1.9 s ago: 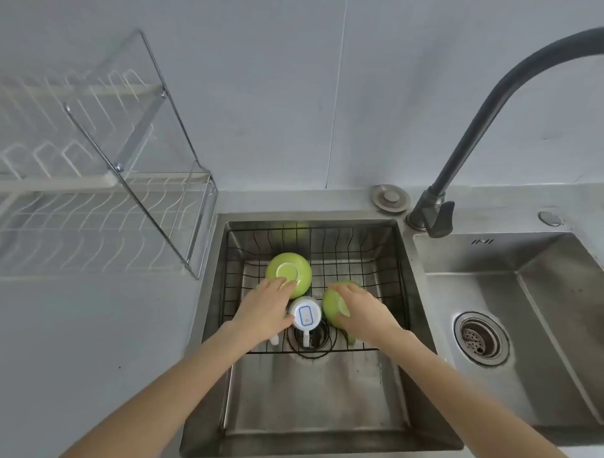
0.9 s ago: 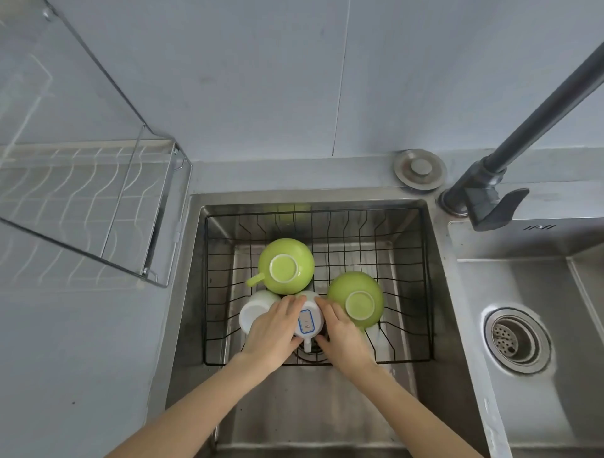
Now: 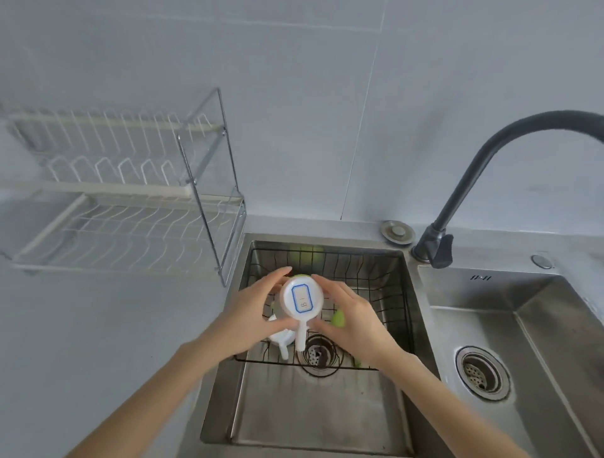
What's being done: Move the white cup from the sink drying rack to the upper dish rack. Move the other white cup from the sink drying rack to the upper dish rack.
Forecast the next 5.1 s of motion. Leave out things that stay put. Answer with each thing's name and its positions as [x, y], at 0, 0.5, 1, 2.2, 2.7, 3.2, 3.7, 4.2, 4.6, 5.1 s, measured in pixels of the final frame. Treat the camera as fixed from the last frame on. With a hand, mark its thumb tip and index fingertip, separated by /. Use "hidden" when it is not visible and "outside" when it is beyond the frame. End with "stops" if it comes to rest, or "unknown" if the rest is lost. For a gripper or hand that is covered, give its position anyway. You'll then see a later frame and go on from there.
white cup with blue label: [302, 298] [179, 265] [44, 183] [161, 157] stops
left hand: [298, 322]/[294, 264] [156, 284]/[169, 223] outside/[20, 122] [146, 148]/[155, 130] [119, 110]/[126, 74] [176, 110]/[176, 54] [269, 207]/[273, 168] [283, 281]/[286, 247] [277, 329]/[282, 298] [276, 334]/[280, 305]
right hand: [305, 319]/[306, 273] [191, 283]/[199, 226] [54, 188]/[68, 122] [155, 151]/[168, 133] [143, 123]/[146, 89] [210, 134]/[220, 78] [297, 209]/[302, 167] [312, 284]/[311, 252] [303, 327]/[299, 299] [288, 334]/[285, 310]

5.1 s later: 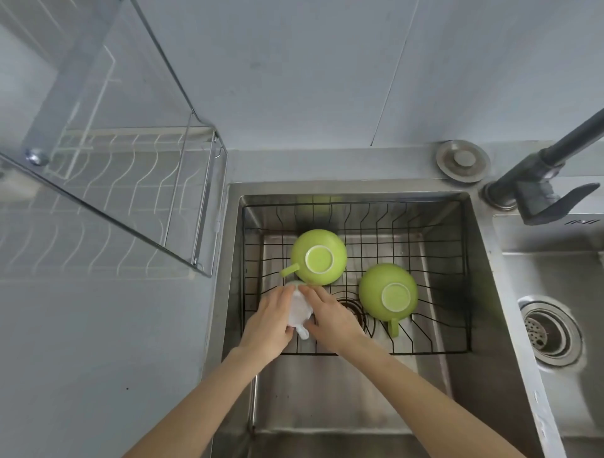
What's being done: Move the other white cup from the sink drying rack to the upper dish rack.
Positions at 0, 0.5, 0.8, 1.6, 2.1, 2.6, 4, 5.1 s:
plain white cup: [298, 306] [307, 308] [313, 309] outside hidden hidden outside outside
left hand: [292, 319]/[293, 280] [305, 325]/[307, 277] [310, 344]/[308, 280] unknown
right hand: [307, 316]/[300, 282] [312, 325]/[312, 283] [314, 341]/[317, 280] outside unknown

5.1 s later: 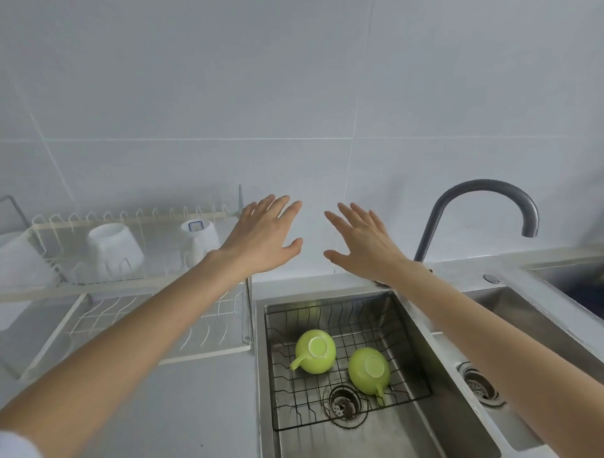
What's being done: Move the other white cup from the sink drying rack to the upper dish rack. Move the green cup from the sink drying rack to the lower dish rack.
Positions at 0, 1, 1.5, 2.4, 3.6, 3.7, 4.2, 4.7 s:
green cup with handle: [369, 370] [369, 370] [367, 368] [368, 365] [284, 379] [262, 379] [205, 360] [205, 318]
left hand: [305, 236]/[301, 197] [374, 336]/[361, 311] [370, 361]/[352, 349] [368, 357]/[351, 347] [295, 413]/[255, 351] [279, 414]/[236, 351] [204, 391]/[184, 333] [200, 341]/[188, 298]
right hand: [328, 249]/[329, 207] [383, 339]/[381, 312] [376, 363]/[376, 348] [373, 348]/[379, 341] [277, 400]/[295, 336] [257, 408]/[275, 337] [192, 379]/[220, 319] [192, 328]/[219, 291]

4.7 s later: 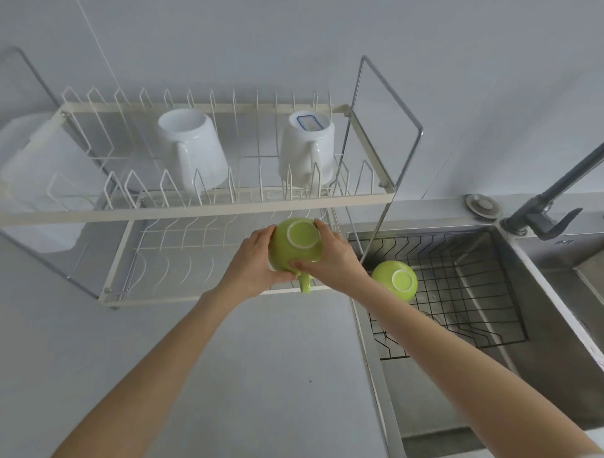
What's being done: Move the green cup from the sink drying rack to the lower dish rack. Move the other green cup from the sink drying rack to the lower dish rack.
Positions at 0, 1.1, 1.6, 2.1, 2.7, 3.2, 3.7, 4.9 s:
green cup with handle: [394, 282] [394, 282] [394, 282] [394, 282] [398, 280] [390, 285] [405, 287] [366, 327]
left hand: [298, 275]/[274, 221] [289, 285]/[280, 244] [382, 326]/[374, 290] [431, 303]/[418, 272] [408, 278]/[392, 258] [401, 273]/[384, 257] [417, 275]/[398, 259] [372, 361]/[343, 306]
right hand: [292, 261]/[315, 217] [316, 296]/[327, 249] [402, 331]/[404, 284] [443, 309]/[442, 272] [418, 290]/[418, 278] [407, 283]/[411, 279] [427, 283]/[428, 277] [374, 347]/[392, 286]

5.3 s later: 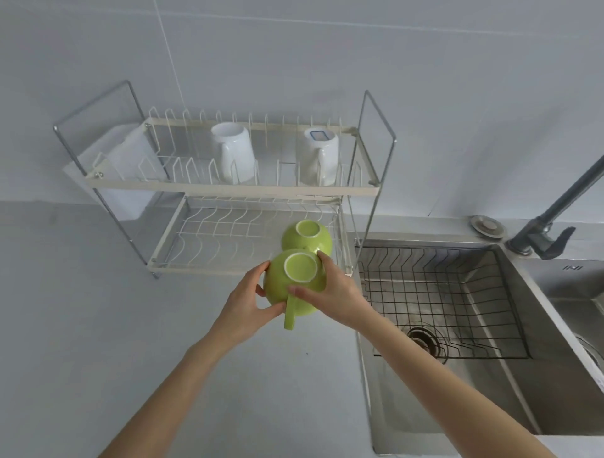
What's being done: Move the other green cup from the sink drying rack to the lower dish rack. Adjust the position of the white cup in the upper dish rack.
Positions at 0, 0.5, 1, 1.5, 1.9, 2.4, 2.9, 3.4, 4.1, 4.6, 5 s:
green cup with handle: [295, 281] [244, 243] [230, 240] [230, 241] [235, 239] [240, 239] [248, 240] [260, 241] [258, 239] stops
left hand: [287, 297]/[270, 254] [237, 257]/[222, 224] [223, 255]/[211, 227] [219, 250]/[208, 224] [234, 240]/[221, 209] [246, 245]/[231, 215] [255, 245]/[240, 216] [267, 249]/[252, 217] [264, 252]/[250, 217] [269, 255]/[263, 216] [263, 170]/[260, 136]
right hand: [286, 284]/[315, 244] [235, 241]/[263, 215] [221, 239]/[247, 216] [230, 238]/[249, 212] [281, 241]/[292, 209] [295, 251]/[306, 221] [296, 250]/[307, 220] [298, 251]/[308, 219] [299, 258]/[307, 221] [306, 262]/[307, 216] [316, 179]/[314, 142]

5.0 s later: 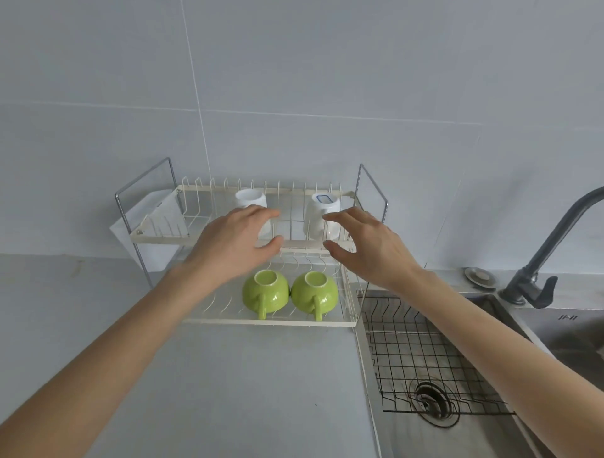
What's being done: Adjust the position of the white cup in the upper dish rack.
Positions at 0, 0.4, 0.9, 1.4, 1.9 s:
plain white cup: [252, 208] [257, 216] [257, 218] [283, 221] [288, 221]
left hand: [282, 227]/[280, 200] [267, 197]/[265, 179] [262, 202]/[258, 186] [296, 204]/[289, 190] [298, 204]/[292, 189]
right hand: [325, 233]/[322, 205] [324, 202]/[322, 185] [314, 210]/[318, 190] [317, 210]/[320, 191] [320, 209]/[320, 194]

